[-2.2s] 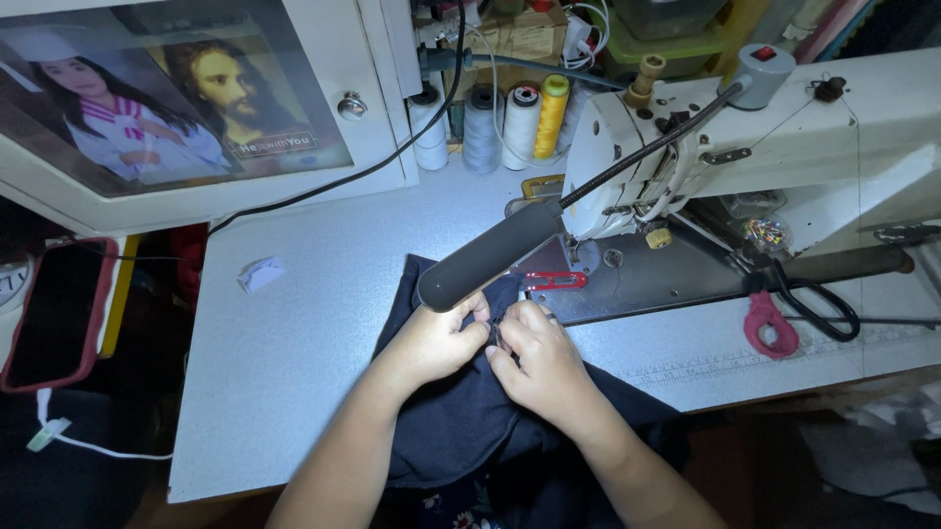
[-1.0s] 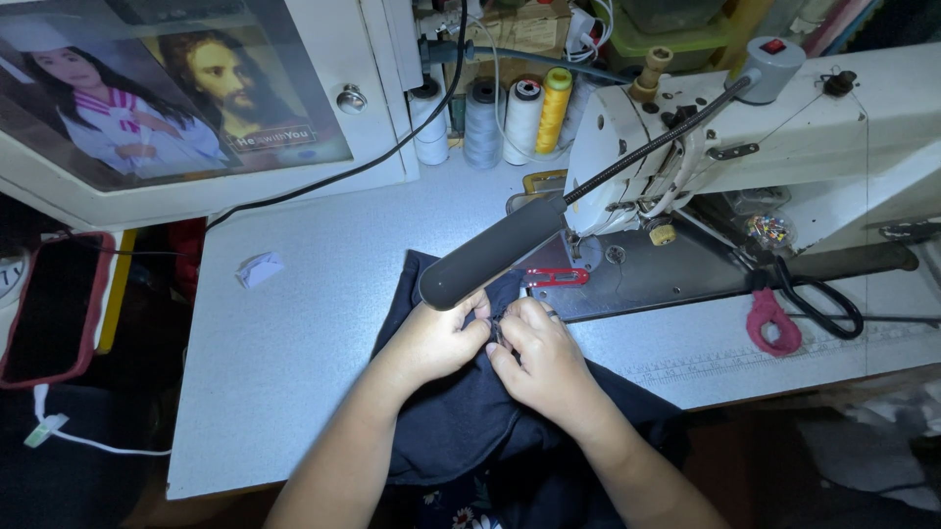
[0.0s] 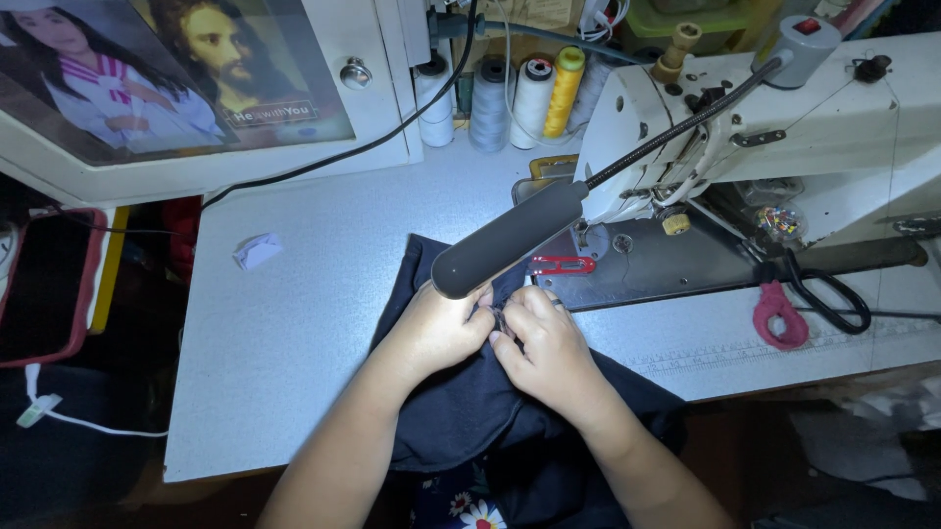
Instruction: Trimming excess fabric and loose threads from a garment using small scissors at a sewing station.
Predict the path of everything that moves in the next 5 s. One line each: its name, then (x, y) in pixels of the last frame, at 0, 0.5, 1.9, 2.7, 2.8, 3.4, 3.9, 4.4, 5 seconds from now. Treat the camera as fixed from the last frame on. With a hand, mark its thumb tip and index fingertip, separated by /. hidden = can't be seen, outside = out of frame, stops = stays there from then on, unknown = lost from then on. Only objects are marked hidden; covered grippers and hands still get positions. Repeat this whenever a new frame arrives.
small metal razor blade: (500, 320) (499, 321) (499, 322) (499, 324) (500, 324) (500, 322) (500, 320) (502, 319) (513, 306)
right hand: (495, 335)/(513, 345) (495, 334)/(513, 346) (495, 336)/(513, 346) (494, 336)/(514, 348) (495, 337)/(514, 348) (497, 336)/(513, 348) (496, 334)/(513, 346) (498, 328)/(514, 343) (509, 314)/(523, 332)

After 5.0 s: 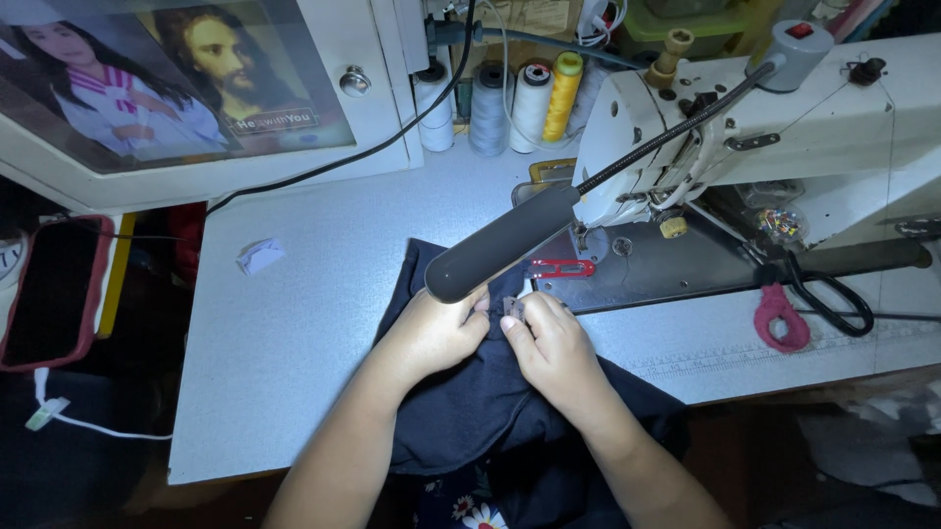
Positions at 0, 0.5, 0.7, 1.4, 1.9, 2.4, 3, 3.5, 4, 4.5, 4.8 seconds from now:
small metal razor blade: (513, 309) (553, 300) (558, 297) (561, 296) (518, 315) (512, 317) stops
left hand: (483, 317)/(486, 312) (477, 308)/(482, 307) (470, 310)/(478, 309) (470, 312)/(479, 318) (483, 320)/(483, 325) (497, 328)/(492, 325) (501, 326)/(494, 326) (499, 322)/(492, 330) (494, 325)/(487, 333) stops
right hand: (510, 317)/(523, 334) (545, 297)/(530, 311) (552, 293)/(535, 312) (553, 295)/(542, 308) (517, 317)/(520, 330) (511, 326)/(523, 336) stops

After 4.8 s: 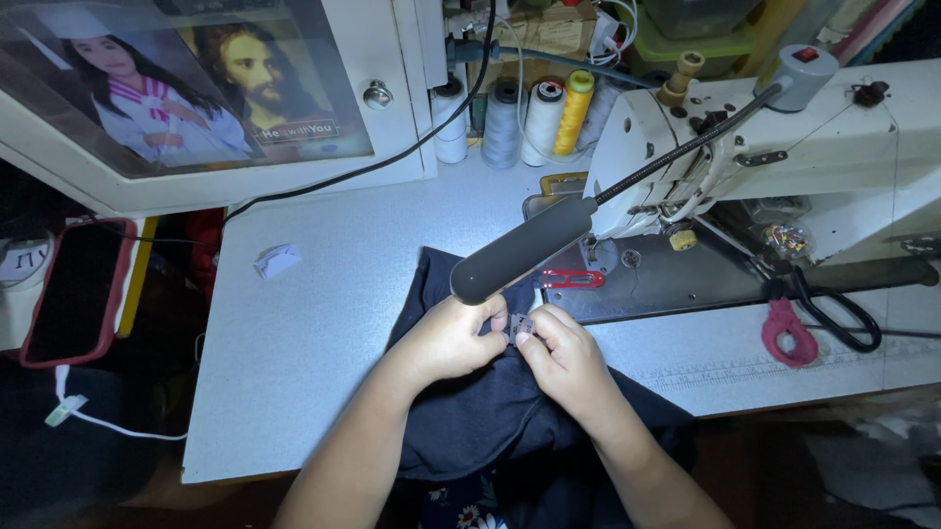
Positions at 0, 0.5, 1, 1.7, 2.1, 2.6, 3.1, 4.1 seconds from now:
left hand: (502, 335)/(497, 341) (502, 336)/(497, 340) (498, 334)/(498, 337) (499, 334)/(498, 334) (497, 335)/(494, 332) (499, 333)/(499, 328) (495, 332)/(495, 332) (500, 322)/(498, 318)

